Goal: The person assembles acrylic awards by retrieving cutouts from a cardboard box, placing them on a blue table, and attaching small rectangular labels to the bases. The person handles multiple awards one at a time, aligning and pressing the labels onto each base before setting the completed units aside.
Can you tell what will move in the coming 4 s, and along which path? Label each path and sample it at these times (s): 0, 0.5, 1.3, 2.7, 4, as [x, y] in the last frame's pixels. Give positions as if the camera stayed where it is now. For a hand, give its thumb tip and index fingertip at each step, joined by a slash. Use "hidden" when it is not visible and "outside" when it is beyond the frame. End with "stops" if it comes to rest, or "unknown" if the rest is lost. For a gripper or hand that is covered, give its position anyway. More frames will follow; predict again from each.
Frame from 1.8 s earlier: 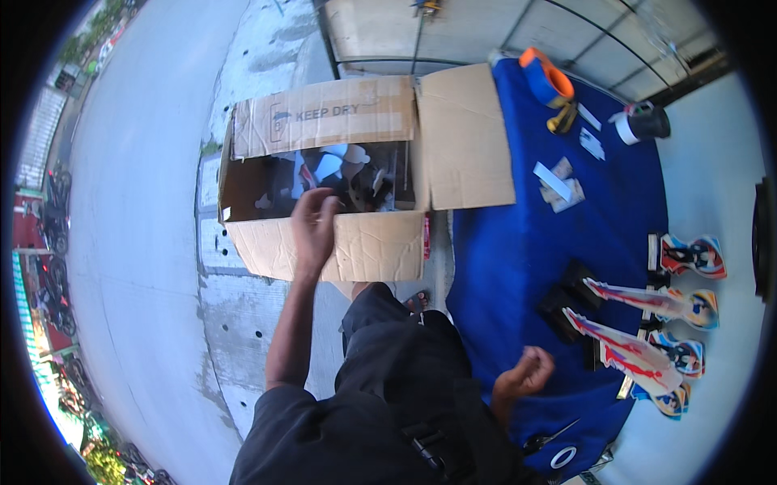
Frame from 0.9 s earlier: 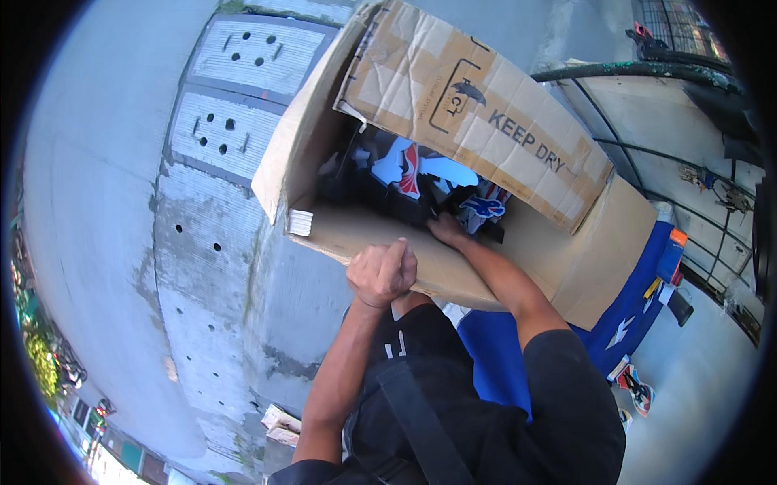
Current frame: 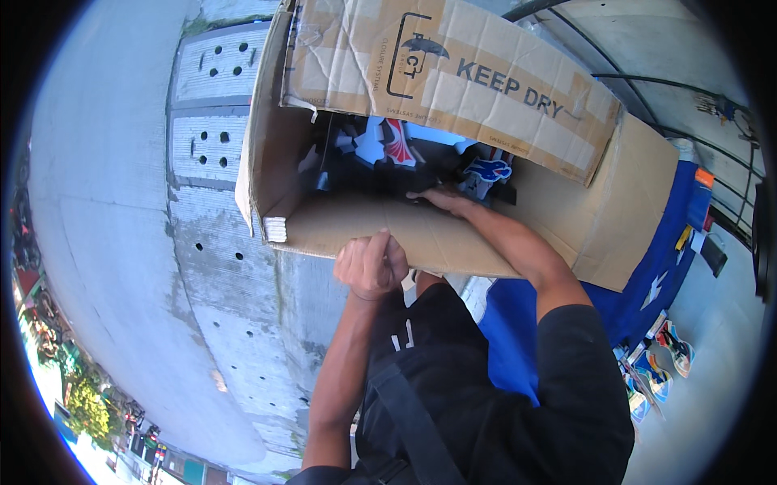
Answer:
man-in-suit acrylic cutout: hidden [466, 168] [574, 267] [591, 461] [570, 456]
black award base: hidden [512, 220] [534, 361] [554, 447] [559, 445]
cardboard box marked KEEP DRY: [425, 139] [445, 141] [472, 155] stops
left hand: [384, 234]/[383, 226] [388, 222]/[385, 216] [561, 312]/[565, 292] [576, 482]/[590, 466] [553, 451]/[569, 436]
right hand: [408, 191]/[415, 194] [524, 184]/[500, 208] [554, 351]/[549, 333] [555, 450]/[568, 432] [559, 445]/[568, 443]

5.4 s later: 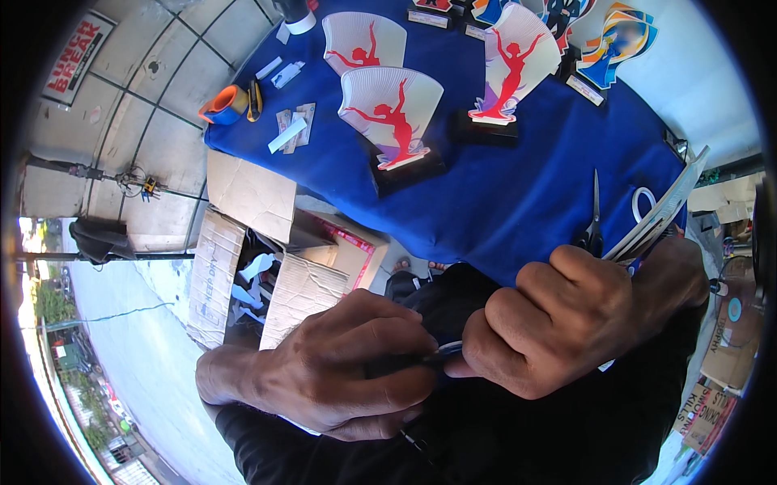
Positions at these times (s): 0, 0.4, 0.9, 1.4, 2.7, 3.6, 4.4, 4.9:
man-in-suit acrylic cutout: [619, 252] [612, 244] [562, 200] hidden [677, 262] [577, 231] [545, 250] [471, 126]
black award base: [395, 364] [388, 357] [417, 255] hidden hidden [463, 215] hidden hidden
left hand: [413, 404]/[420, 379] [407, 397]/[416, 373] [438, 359]/[484, 342] [463, 347]/[492, 300] [393, 438]/[411, 427] [470, 254]/[457, 224] [460, 213]/[467, 203] [463, 219]/[455, 213]
right hand: [472, 330]/[528, 331] [469, 322]/[520, 323] [454, 233]/[485, 230] [482, 283]/[482, 251] [456, 377]/[510, 357] [516, 190]/[518, 189] [497, 215]/[491, 184] [491, 204]/[476, 176]

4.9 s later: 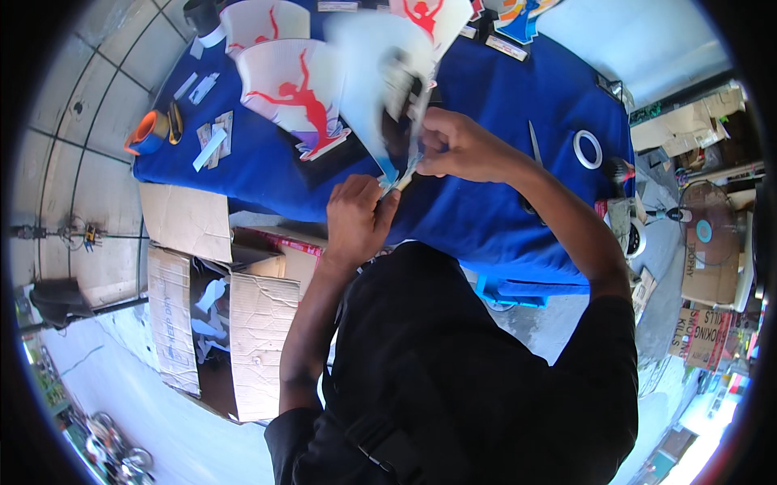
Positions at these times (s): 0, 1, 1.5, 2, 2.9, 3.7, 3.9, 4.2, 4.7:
man-in-suit acrylic cutout: [388, 97] [371, 182] [373, 164] [477, 123] [442, 32] [445, 66] [452, 70] [454, 81] [397, 44]
black award base: hidden [378, 222] [381, 224] [383, 153] [413, 115] [411, 146] [418, 155] [423, 157] [400, 145]
red dancer award: [297, 99] [297, 99] [297, 99] [295, 99] [137, 86] [131, 38] [138, 46] [141, 48] [162, 66]
red dancer award: [267, 27] [267, 27] [267, 27] [267, 27] [129, 77] [132, 37] [138, 43] [142, 46] hidden
left hand: [399, 195]/[389, 190] [386, 213]/[377, 198] [386, 206]/[382, 194] [326, 140]/[269, 108] [156, 82]/[155, 80] [143, 42]/[141, 42] [150, 50]/[147, 49] [151, 49]/[147, 46] [126, 57]/[119, 62]
right hand: [424, 172]/[403, 147] [393, 179]/[386, 177] [395, 182]/[383, 177] [436, 149]/[434, 135] [427, 88]/[422, 77] [437, 120]/[433, 106] [445, 126]/[439, 109] [439, 128]/[437, 118] [398, 104]/[400, 89]

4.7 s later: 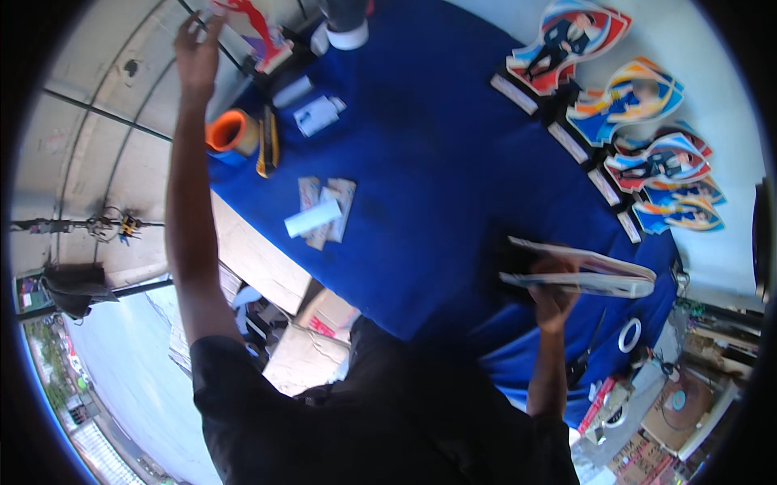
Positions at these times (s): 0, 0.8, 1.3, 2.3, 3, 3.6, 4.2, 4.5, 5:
man-in-suit acrylic cutout: [580, 284] [532, 267] [542, 261] stops
black award base: [500, 279] [463, 246] [468, 250] stops
rectangular printed label: [313, 218] [330, 218] [310, 203] [361, 252] [423, 290] [452, 314] [438, 340] [438, 345] [436, 350]
rectangular printed label: hidden hidden [329, 223] [332, 218] [374, 258] stops
left hand: [221, 15]/[210, 14] [331, 225]/[321, 206] [304, 208]/[303, 204] [319, 246]/[304, 229] [350, 270]/[347, 248] [449, 310]/[454, 294] [441, 311]/[447, 302] [443, 316]/[450, 306] [442, 321]/[449, 309]
right hand: [532, 284]/[542, 267] [491, 268]/[516, 228] [475, 316]/[478, 307] [395, 241]/[395, 234] [453, 289]/[457, 276] [459, 308]/[460, 298] [456, 316]/[457, 303] [457, 320]/[457, 308] [454, 323]/[455, 312]

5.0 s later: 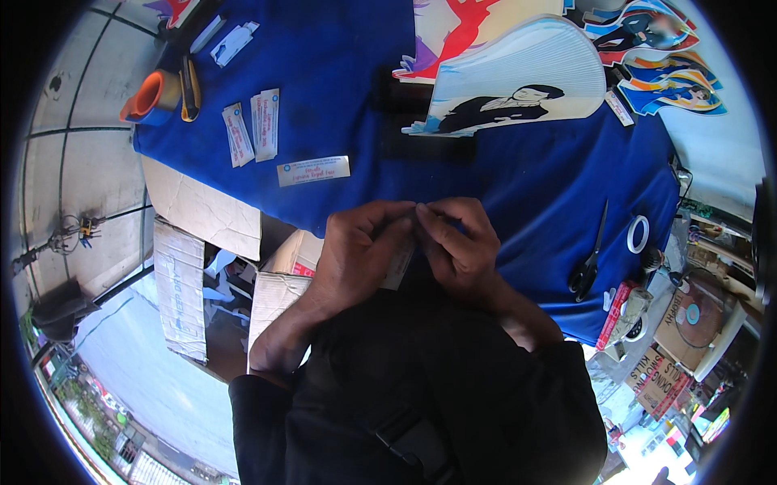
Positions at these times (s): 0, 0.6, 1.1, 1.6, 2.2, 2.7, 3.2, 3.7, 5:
rectangular printed label: [399, 259] [398, 259] [398, 258] [398, 262] [398, 265] [398, 263] [414, 202] [429, 178] [432, 158]
left hand: [405, 223]/[412, 208] [404, 224]/[411, 209] [403, 224]/[410, 209] [404, 226]/[412, 211] [402, 228]/[410, 215] [403, 223]/[407, 221] [210, 290]/[198, 290] [387, 186]/[383, 175] [342, 203]/[334, 187]
right hand: [423, 225]/[416, 208] [420, 226]/[415, 206] [421, 225]/[417, 205] [419, 230]/[415, 211] [419, 236]/[412, 214] [419, 235]/[417, 232] [451, 213]/[458, 209] [463, 182]/[471, 179] [465, 166]/[479, 139]

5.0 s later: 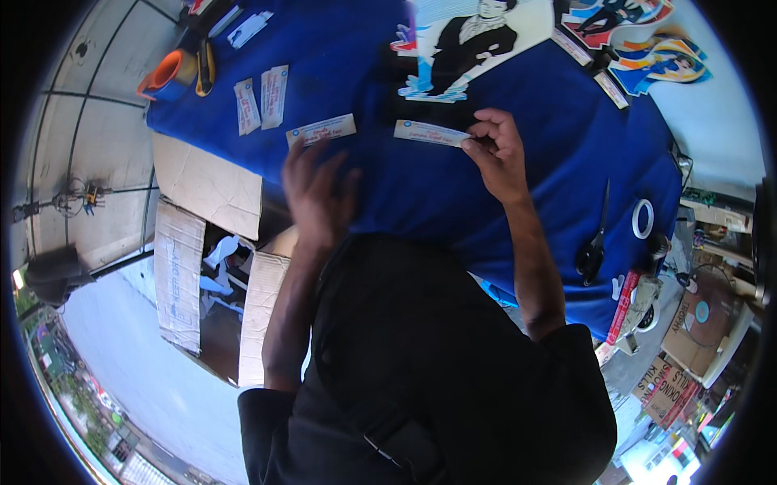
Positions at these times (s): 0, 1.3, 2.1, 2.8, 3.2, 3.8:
left hand: [342, 176]/[335, 160] [389, 123]/[382, 120] [389, 123]/[380, 119] [388, 124]/[380, 121] [389, 125]/[382, 123] [394, 125]/[376, 114]
right hand: [463, 141]/[475, 114] [459, 122]/[479, 102] stops

